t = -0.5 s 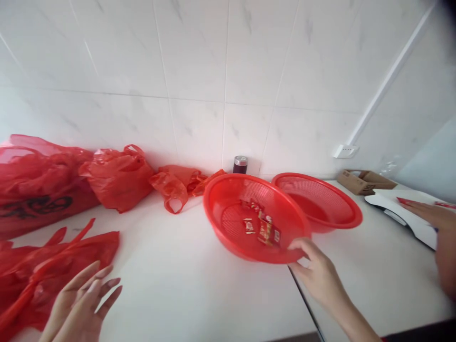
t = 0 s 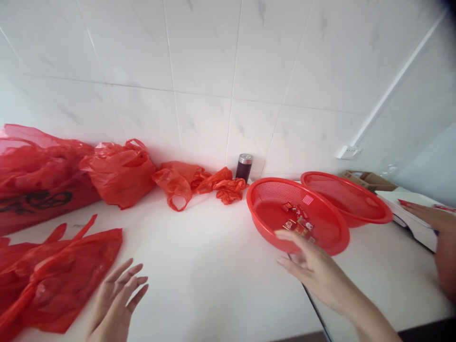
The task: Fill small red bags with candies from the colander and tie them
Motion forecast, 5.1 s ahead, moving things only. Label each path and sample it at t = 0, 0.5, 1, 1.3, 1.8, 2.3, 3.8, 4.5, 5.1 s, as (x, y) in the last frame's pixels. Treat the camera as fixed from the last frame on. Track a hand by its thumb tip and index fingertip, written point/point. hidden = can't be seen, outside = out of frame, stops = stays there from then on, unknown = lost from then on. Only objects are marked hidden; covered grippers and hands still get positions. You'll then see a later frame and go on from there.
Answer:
small red plastic bag: (230, 191) (226, 190) (196, 261) (189, 282) (193, 278) (198, 286) (212, 292) (247, 301) (246, 298)
red wrapped candies: (298, 221) (298, 221) (298, 221) (298, 221) (298, 221) (298, 221) (298, 221) (300, 232) (298, 243)
left hand: (133, 278)/(135, 264) (131, 287)/(129, 279) (169, 266)/(179, 264) (150, 270)/(160, 271) (177, 285)/(165, 301) (175, 281)/(175, 275) (173, 265)/(170, 264) (193, 290)/(186, 257) (188, 301)/(172, 275)
right hand: (280, 258)/(276, 234) (219, 212)/(215, 209) (229, 240)/(227, 240) (245, 248)/(244, 245) (223, 277)/(219, 273) (242, 254)/(239, 248) (246, 313)/(222, 269) (284, 221)/(282, 209) (298, 254)/(294, 244)

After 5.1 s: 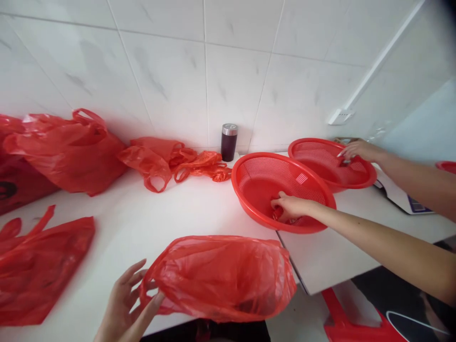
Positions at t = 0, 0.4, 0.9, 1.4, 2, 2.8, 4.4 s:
small red plastic bag: (222, 277) (238, 283) (236, 305) (215, 278) (214, 280) (214, 278) hidden
red wrapped candies: (282, 213) (282, 186) (225, 262) (215, 258) (217, 256) (217, 256) hidden
left hand: (161, 287)/(145, 262) (181, 280)/(183, 262) (184, 270)/(185, 237) (164, 280)/(151, 244) (162, 280)/(149, 249) (169, 277)/(153, 244) unknown
right hand: (281, 223)/(278, 214) (273, 188)/(279, 189) (230, 305)/(220, 277) (266, 222)/(258, 194) (254, 200)/(251, 191) (252, 217)/(248, 215) (267, 239)/(256, 223)

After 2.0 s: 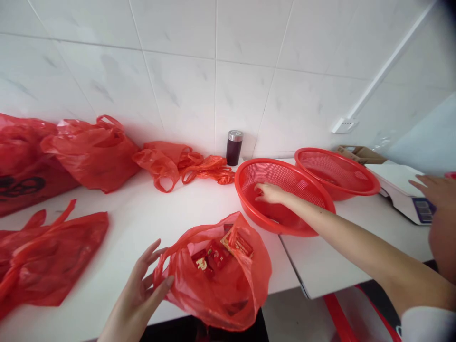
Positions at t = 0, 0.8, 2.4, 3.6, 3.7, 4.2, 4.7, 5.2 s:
small red plastic bag: (217, 274) (218, 272) hidden outside outside (150, 301) (156, 281) (159, 293)
right hand: (257, 203)/(254, 195) (255, 218)/(251, 216) (269, 239)/(258, 224) (237, 224)/(238, 227) (224, 219)/(224, 220) (151, 237)/(143, 221) (168, 236)/(157, 224) (171, 233)/(175, 244)

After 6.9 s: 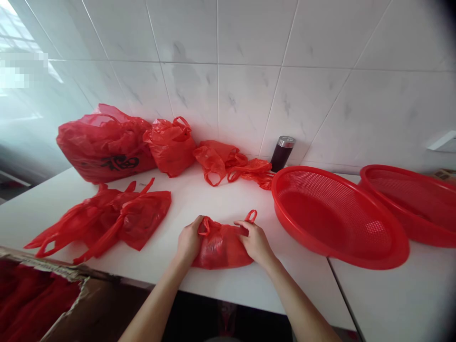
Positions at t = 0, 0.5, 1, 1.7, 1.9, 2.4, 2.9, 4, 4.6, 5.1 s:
small red plastic bag: (222, 246) (224, 247) (224, 244) (219, 251) (219, 251) (235, 252) (206, 248) hidden hidden (26, 292)
left hand: (201, 235)/(208, 229) (204, 225)/(208, 235) (207, 228)/(212, 231) (185, 235)/(191, 247) (172, 243)/(179, 255) (216, 244)/(219, 243) (179, 246)/(181, 247) unknown
right hand: (238, 233)/(234, 223) (254, 243)/(245, 215) (252, 242)/(246, 215) (247, 237)/(243, 224) (249, 230)/(244, 220) (253, 234)/(252, 215) (249, 228)/(254, 206) (103, 304)/(63, 300) (103, 304)/(64, 298) (96, 310)/(63, 297)

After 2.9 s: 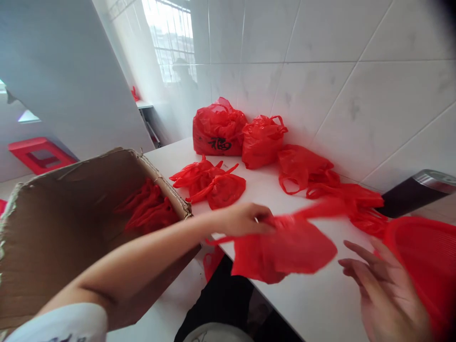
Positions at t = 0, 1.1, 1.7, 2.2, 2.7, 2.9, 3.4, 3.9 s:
small red bag of candies: (226, 190) (226, 190) (226, 190) (226, 190) (198, 174) (183, 165) (161, 227) (164, 212)
small red plastic bag: (284, 247) hidden hidden (170, 202) (170, 202) hidden hidden hidden
right hand: (352, 261)/(361, 239) (191, 235)/(178, 217) stops

